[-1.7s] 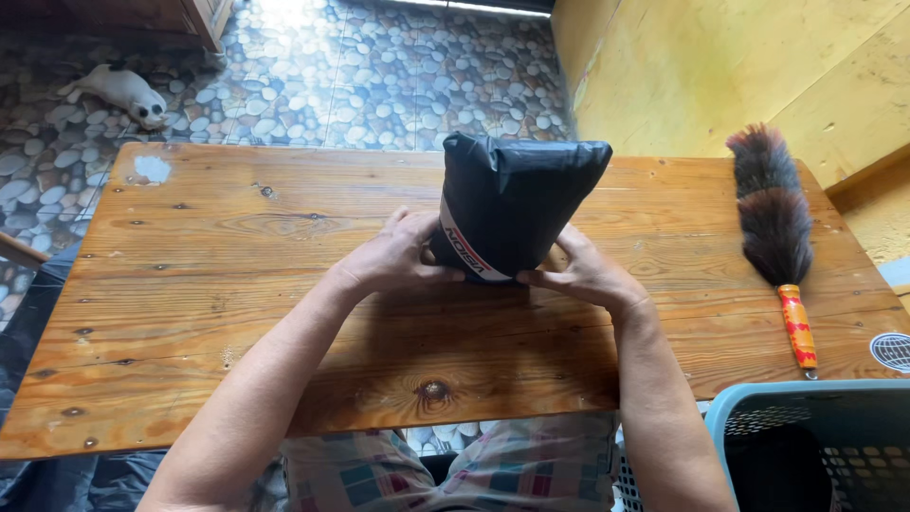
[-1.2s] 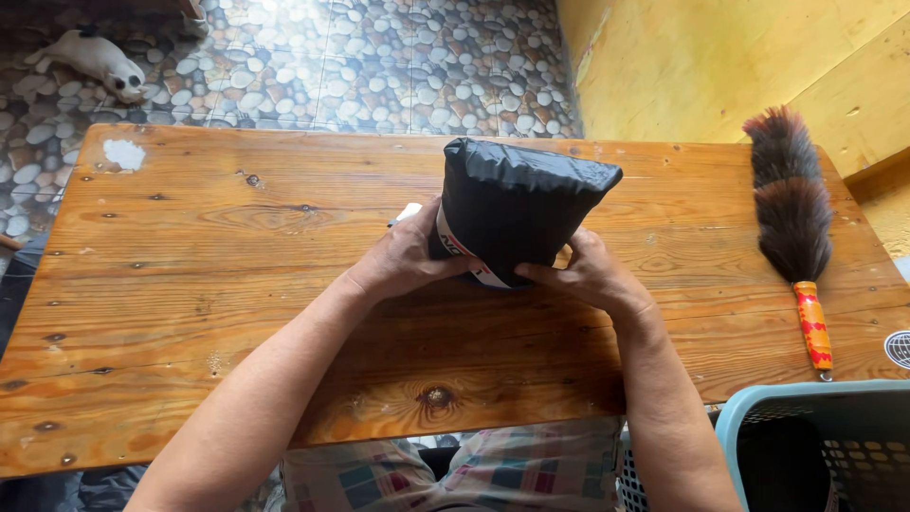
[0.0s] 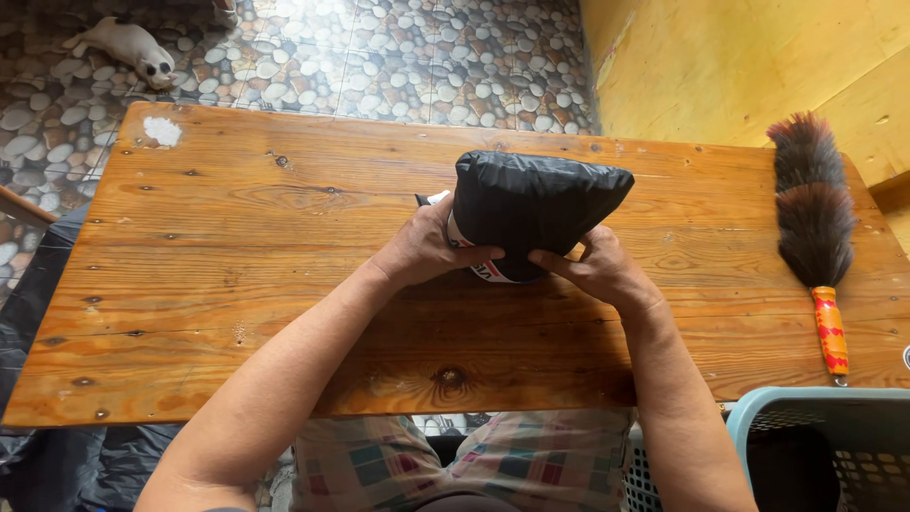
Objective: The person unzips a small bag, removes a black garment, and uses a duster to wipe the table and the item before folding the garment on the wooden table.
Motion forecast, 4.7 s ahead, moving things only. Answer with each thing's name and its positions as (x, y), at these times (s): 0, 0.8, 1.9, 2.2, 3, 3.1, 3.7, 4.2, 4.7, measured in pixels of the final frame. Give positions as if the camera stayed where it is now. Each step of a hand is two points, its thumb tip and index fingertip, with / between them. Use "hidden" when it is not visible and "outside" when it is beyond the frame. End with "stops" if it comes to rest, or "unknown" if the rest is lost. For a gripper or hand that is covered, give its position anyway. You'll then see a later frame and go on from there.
black zippered pouch with VISION label: (529, 213) (432, 121) (493, 183) (511, 192) (498, 257) (498, 261) (495, 262) (493, 258) (486, 258)
left hand: (499, 257)/(479, 221) (433, 159)/(434, 152) (463, 207)/(453, 177) (449, 208)/(431, 131) (491, 241)/(493, 214) (488, 240)/(489, 216) (488, 231)/(486, 222) (483, 224)/(476, 215) (485, 224)/(473, 179)
right hand: (532, 262)/(539, 243) (479, 206)/(502, 155) (555, 181)/(575, 171) (560, 187)/(582, 160) (528, 248)/(540, 197) (523, 250)/(536, 204) (516, 247)/(524, 228) (510, 240)/(518, 220) (511, 226)/(518, 219)

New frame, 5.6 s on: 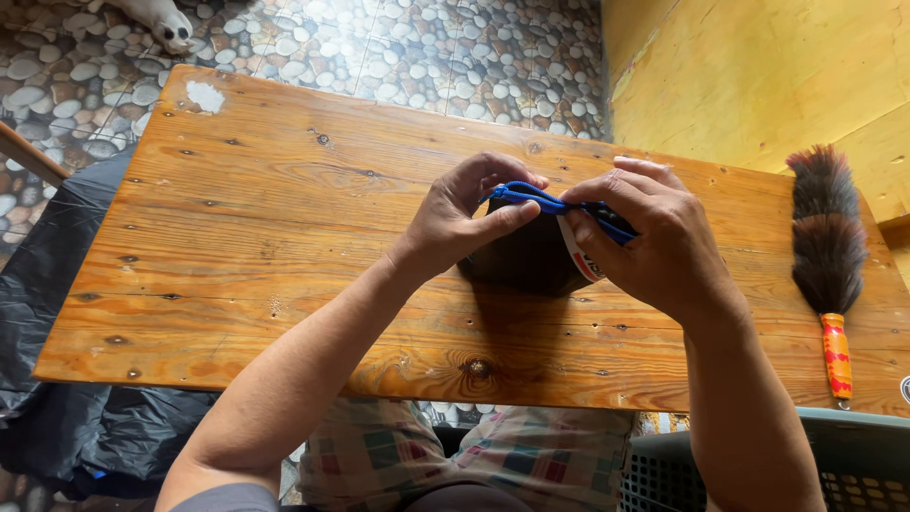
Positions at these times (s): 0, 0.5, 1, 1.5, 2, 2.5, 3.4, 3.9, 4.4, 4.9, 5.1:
black zippered pouch with VISION label: (537, 245) (532, 247) (505, 273) (505, 272) (510, 253) (524, 238) (556, 230) stops
left hand: (532, 212)/(528, 183) (533, 206)/(526, 192) (524, 214)/(517, 200) (509, 212)/(489, 209) (518, 194)/(512, 188) (511, 179)/(510, 164) (543, 223)/(558, 175) (564, 228)/(560, 201) (548, 230)/(540, 211) (564, 218)/(583, 181) (555, 226)/(564, 194)
right hand: (573, 216)/(567, 203) (571, 213)/(567, 197) (493, 216)/(490, 188) (483, 208)/(498, 200) (509, 166)/(501, 152) (529, 149)/(515, 141) (592, 228)/(598, 188) (593, 234)/(592, 203) (583, 227)/(590, 215) stops

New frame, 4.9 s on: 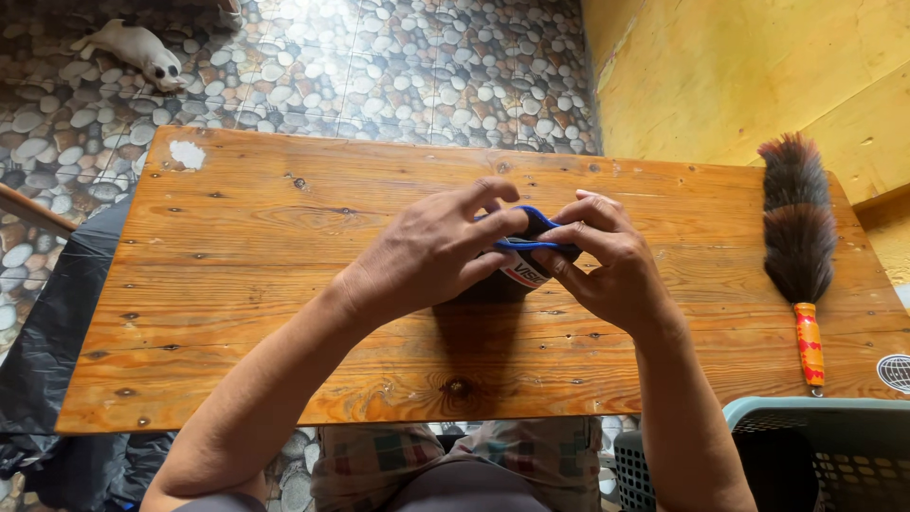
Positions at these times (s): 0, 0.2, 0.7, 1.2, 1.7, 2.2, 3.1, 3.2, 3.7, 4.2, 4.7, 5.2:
black zippered pouch with VISION label: (515, 267) (514, 269) (509, 267) (505, 267) (505, 271) (504, 265) (496, 262) (495, 262) (504, 269) (498, 271) (495, 264) (494, 264)
left hand: (510, 257)/(523, 223) (506, 261)/(510, 234) (505, 264)/(491, 245) (505, 260)/(487, 243) (503, 257)/(491, 239) (502, 245)/(499, 225) (482, 224)/(473, 217) (473, 225)/(471, 216) (490, 256)/(486, 235) (492, 248)/(483, 235) (487, 245)/(474, 230) (490, 241)/(484, 227)
right hand: (538, 255)/(544, 244) (539, 257)/(544, 244) (527, 268)/(540, 247) (523, 250)/(532, 235) (519, 249)/(519, 230) (519, 246)/(519, 230) (520, 244)/(519, 229) (518, 244)/(518, 229) (519, 247)/(517, 231) (503, 249)/(509, 223) (505, 240)/(508, 224) (504, 241)/(509, 226)

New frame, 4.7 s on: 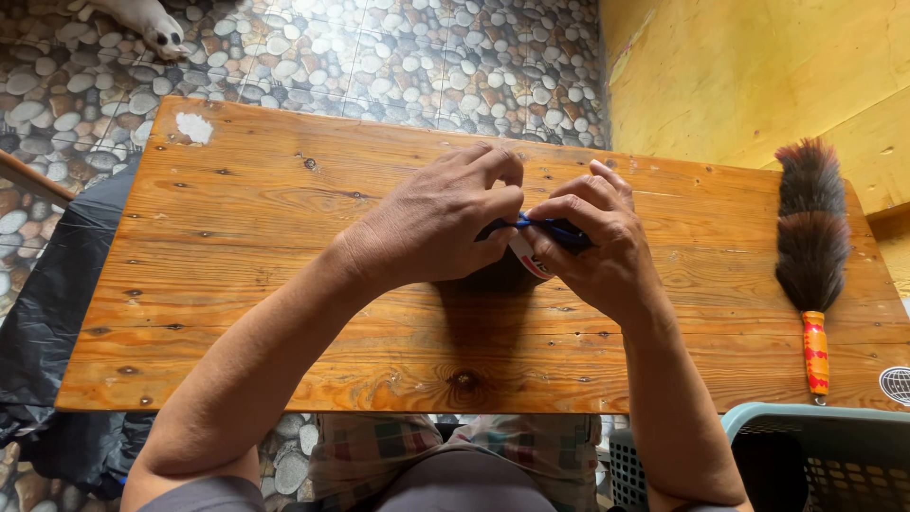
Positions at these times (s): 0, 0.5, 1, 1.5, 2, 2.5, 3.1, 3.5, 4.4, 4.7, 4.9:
black zippered pouch with VISION label: (515, 259) (514, 259) (517, 265) (519, 266) (516, 261) (507, 253) (502, 254) (504, 255) (513, 256) (524, 248) (532, 250)
left hand: (507, 238)/(496, 223) (511, 235)/(506, 220) (513, 235)/(514, 220) (516, 238)/(498, 223) (510, 234)/(497, 219) (494, 226)/(489, 203) (475, 208)/(482, 205) (476, 202)/(482, 202) (517, 191)/(518, 197) (513, 199)/(514, 193) (515, 202)/(516, 200)
right hand: (526, 234)/(530, 218) (525, 235)/(531, 220) (522, 236)/(531, 221) (521, 237)/(528, 212) (521, 233)/(523, 212) (522, 229)/(525, 210) (521, 227)/(525, 208) (521, 227)/(526, 209) (524, 224)/(541, 198) (538, 245)/(565, 191) (546, 242)/(574, 189)

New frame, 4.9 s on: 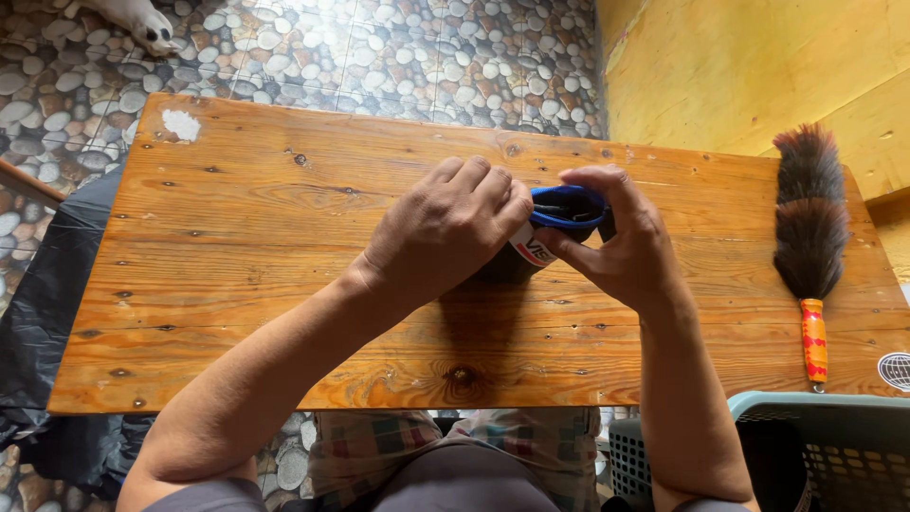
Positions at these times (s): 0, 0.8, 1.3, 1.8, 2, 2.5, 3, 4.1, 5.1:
black zippered pouch with VISION label: (526, 245) (532, 255) (544, 250) (553, 250) (584, 233) (539, 243) (530, 231) (551, 235) (551, 235)
feather duster with orange handle: (809, 253) (809, 253) (809, 253) (809, 253) (809, 253) (809, 253) (809, 253) (746, 224) (574, 244)
left hand: (507, 196)/(508, 193) (534, 195)/(536, 195) (532, 197)/(540, 186) (551, 189)/(559, 189) (569, 193)/(578, 188) (582, 186)/(598, 123) outside (449, 315)/(469, 307) (439, 267)/(435, 269)
right hand: (540, 236)/(568, 181) (537, 226)/(554, 203) (546, 219)/(562, 208) (546, 219)/(601, 152) (542, 224)/(598, 149) (537, 220)/(597, 130) (591, 218)/(582, 223) (732, 276)/(763, 273) (629, 342)/(624, 312)

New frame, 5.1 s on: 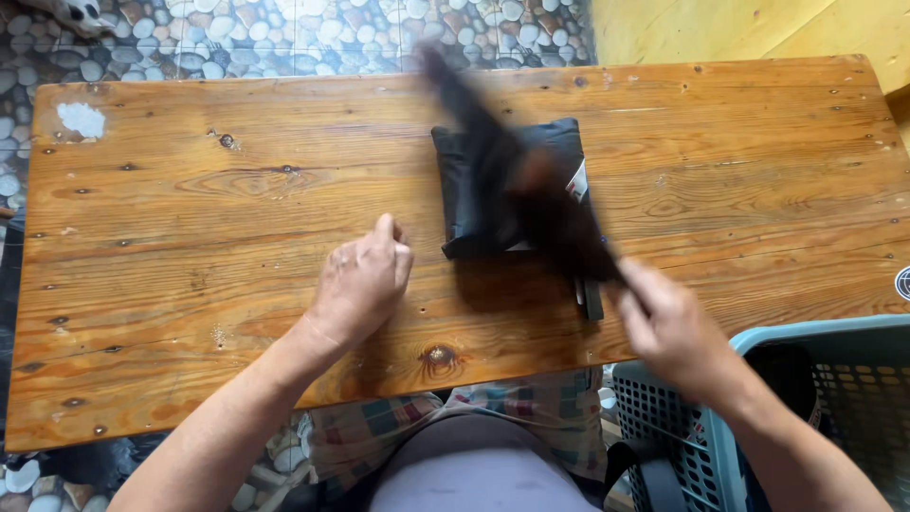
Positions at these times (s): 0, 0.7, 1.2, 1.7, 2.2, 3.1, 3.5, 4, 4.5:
black zippered pouch with VISION label: (509, 192) (504, 185) (495, 231) (502, 238) (501, 237) (502, 243) (504, 237) (488, 227) (468, 160)
feather duster with orange handle: (537, 199) (596, 107) (608, 139) (635, 213) (519, 263) (568, 214) (603, 188) (802, 112) (796, 126)
left hand: (397, 242)/(395, 244) (470, 193)/(411, 156) (423, 253)/(446, 226) (469, 313)/(453, 244) (467, 306)/(445, 241) (440, 284)/(481, 228) (456, 273)/(475, 223) (445, 261)/(432, 188) (395, 120)/(402, 133)
right hand: (612, 297)/(605, 264) (561, 196)/(581, 180) (586, 245)/(595, 220) (643, 316)/(644, 251) (612, 358)/(593, 297) (657, 306)/(640, 249) (671, 283)/(661, 231) (796, 176)/(814, 172) (508, 182)/(509, 136)

